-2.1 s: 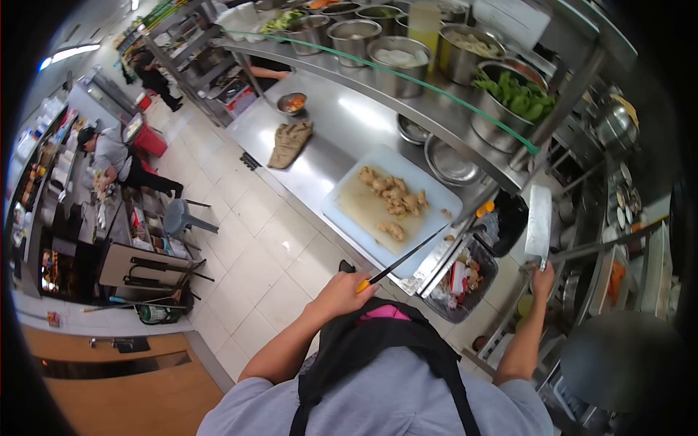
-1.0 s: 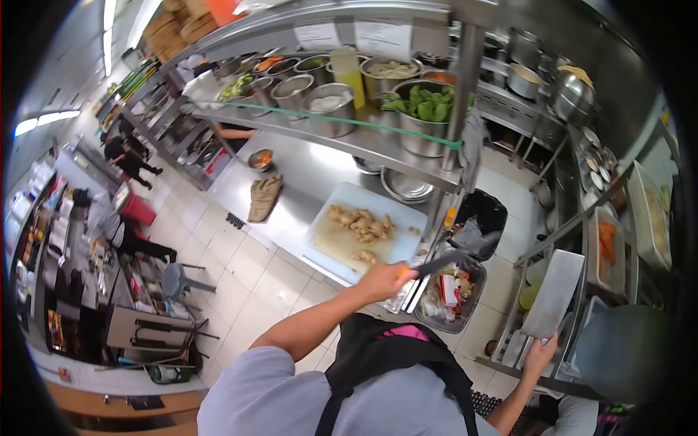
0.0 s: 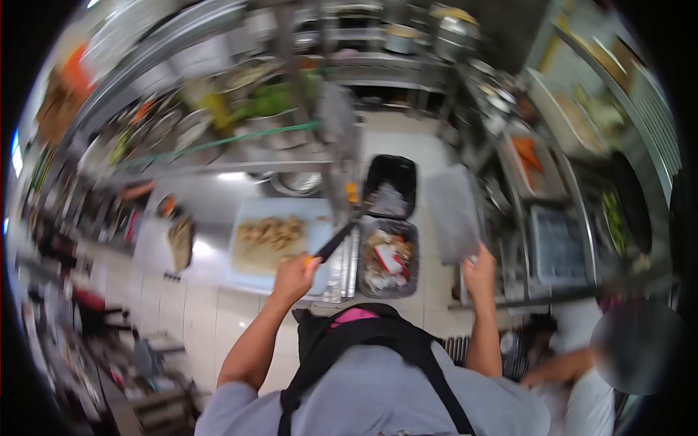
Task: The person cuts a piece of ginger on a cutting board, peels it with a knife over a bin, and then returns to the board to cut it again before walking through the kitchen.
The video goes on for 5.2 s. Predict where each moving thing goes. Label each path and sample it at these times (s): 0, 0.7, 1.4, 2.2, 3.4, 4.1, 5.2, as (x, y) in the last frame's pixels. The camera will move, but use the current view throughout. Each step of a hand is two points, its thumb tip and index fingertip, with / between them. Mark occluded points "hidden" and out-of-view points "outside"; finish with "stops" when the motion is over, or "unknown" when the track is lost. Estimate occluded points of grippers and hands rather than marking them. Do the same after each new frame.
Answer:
yellow-handled knife: (336, 240) (409, 227) (360, 236) (405, 238) (369, 252) (430, 230) (399, 250)
steel cleaver: (455, 216) (424, 230) (447, 221) (428, 222) (469, 223) (442, 229) (471, 222)
left hand: (321, 261)/(312, 264) (380, 254)/(368, 256) (347, 254)/(338, 258) (384, 239)/(387, 262) (346, 271)/(340, 279) (395, 251)/(386, 252) (364, 263)/(357, 277)
right hand: (471, 257)/(471, 239) (451, 264)/(455, 246) (469, 268)/(474, 250) (460, 258)/(462, 244) (482, 251)/(482, 234) (462, 261)/(462, 242) (480, 250)/(481, 233)

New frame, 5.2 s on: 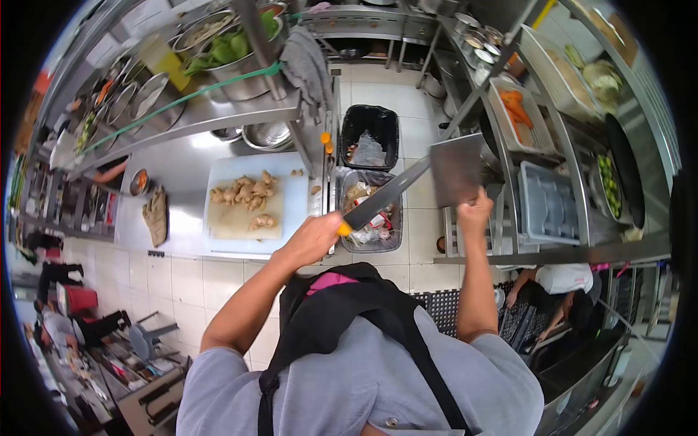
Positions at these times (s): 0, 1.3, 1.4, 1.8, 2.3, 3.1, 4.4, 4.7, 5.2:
yellow-handled knife: (378, 201) (236, 249) (237, 248) (227, 249) (209, 235) (388, 223) (397, 221) (388, 214) (404, 216)
piece of ginger: (264, 221) (264, 221) (264, 221) (264, 221) (257, 223) (389, 232) (414, 232) (416, 230) (410, 230)
left hand: (341, 217)/(335, 233) (225, 280)/(238, 294) (225, 280)/(237, 294) (220, 280)/(234, 292) (222, 261)/(225, 265) (373, 234)/(349, 228) (393, 227)/(368, 219) (387, 223)/(360, 214) (400, 228)/(373, 218)
right hand: (467, 201)/(468, 183) (363, 104)/(368, 103) (353, 109)/(358, 108) (372, 137)/(380, 136) (267, 227)/(262, 215) (404, 213)/(386, 212) (429, 224)/(417, 214) stops

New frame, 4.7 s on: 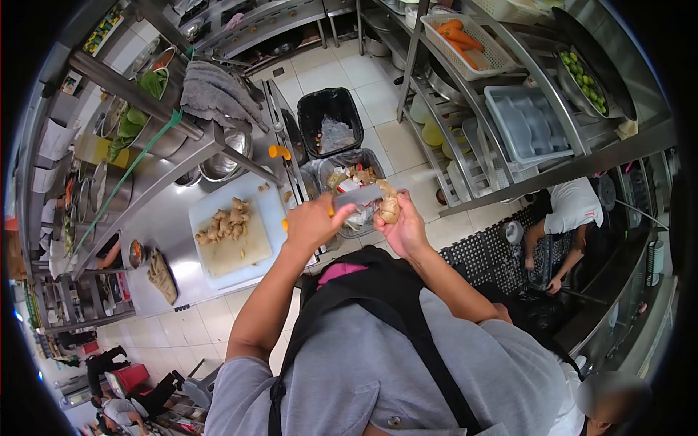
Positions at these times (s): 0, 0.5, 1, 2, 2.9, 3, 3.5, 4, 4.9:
yellow-handled knife: (353, 198) (368, 196) (372, 197) (335, 188) (359, 201) (366, 213) (344, 205) (364, 211) (327, 201)
piece of ginger: (388, 204) (382, 206) (380, 187) (382, 177) (383, 205) (379, 196) (381, 213) (379, 206) (375, 205)
left hand: (354, 208)/(327, 209) (366, 209)/(339, 208) (365, 207)/(341, 211) (339, 195)/(336, 207) (352, 217)/(329, 221) (357, 227)/(330, 224) (347, 221)/(318, 217) (354, 224)/(328, 220) (327, 212)/(308, 218)
right hand: (397, 196)/(382, 189) (394, 195)/(384, 184) (390, 187)/(373, 182) (395, 165)/(387, 167) (389, 174)/(373, 188) (386, 180)/(372, 190) (380, 186)/(364, 198) (382, 185)/(366, 197) (375, 189)/(362, 196)

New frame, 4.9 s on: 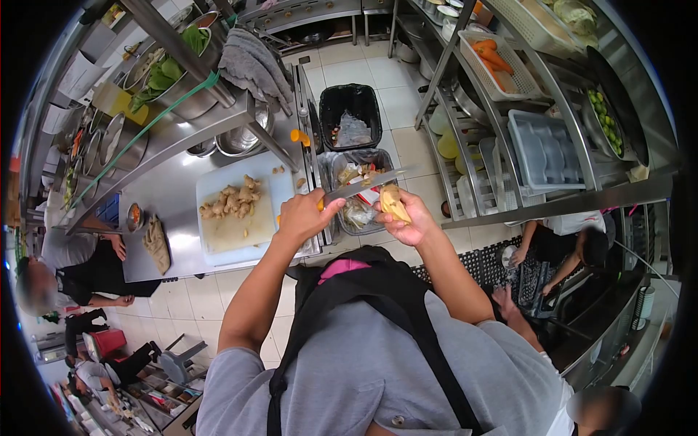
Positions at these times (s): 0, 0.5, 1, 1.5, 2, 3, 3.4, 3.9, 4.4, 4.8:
yellow-handled knife: (346, 193) (360, 196) (328, 186) (343, 211) (318, 196) (299, 212) (230, 243) (192, 259) (203, 236) (230, 225)
piece of ginger: (393, 204) (386, 203) (395, 191) (367, 192) (381, 200) (386, 195) (297, 205) (256, 221) stops
left hand: (345, 203)/(323, 206) (357, 209)/(332, 207) (329, 202)/(308, 213) (358, 219)/(329, 214) (329, 203)/(307, 212) (310, 217)/(302, 244) (267, 243)/(272, 253) (229, 249)/(238, 250) (242, 234)/(238, 233) (255, 261)/(244, 259)
right hand: (394, 188)/(381, 193) (387, 184)/(374, 193) (398, 175)/(387, 184) (378, 179)/(363, 185) (386, 182)/(374, 190) (394, 175)/(384, 181) (296, 210)/(302, 198) (260, 220)/(266, 206) (330, 212)/(337, 206) (433, 201)/(433, 202)

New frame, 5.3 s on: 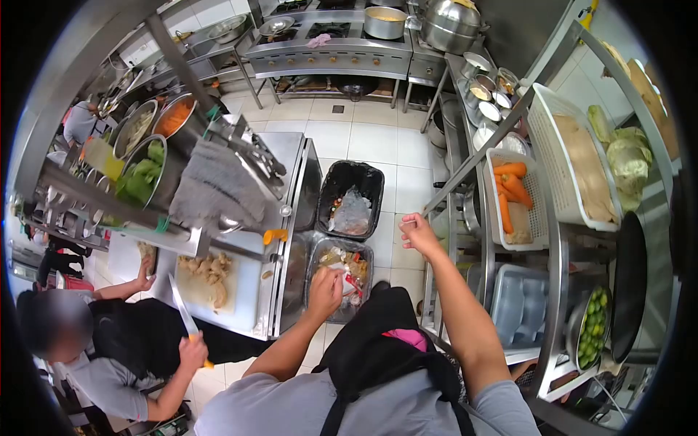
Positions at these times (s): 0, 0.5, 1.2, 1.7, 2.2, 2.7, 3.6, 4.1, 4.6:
left hand: (341, 277)/(344, 274) (357, 145)/(358, 143) (288, 129)/(273, 128) (289, 133)/(273, 130) (261, 96)/(257, 98) (216, 72)/(215, 74) (162, 85)/(163, 86) (145, 107)/(145, 110) (127, 129)/(127, 133)
right hand: (400, 226)/(404, 222) (421, 146)/(423, 145) (430, 125)/(431, 128) (317, 71)/(319, 73) (261, 77)/(262, 80) (207, 55)/(207, 58) (175, 77)/(176, 78) (161, 101)/(162, 101) (128, 160)/(129, 161)

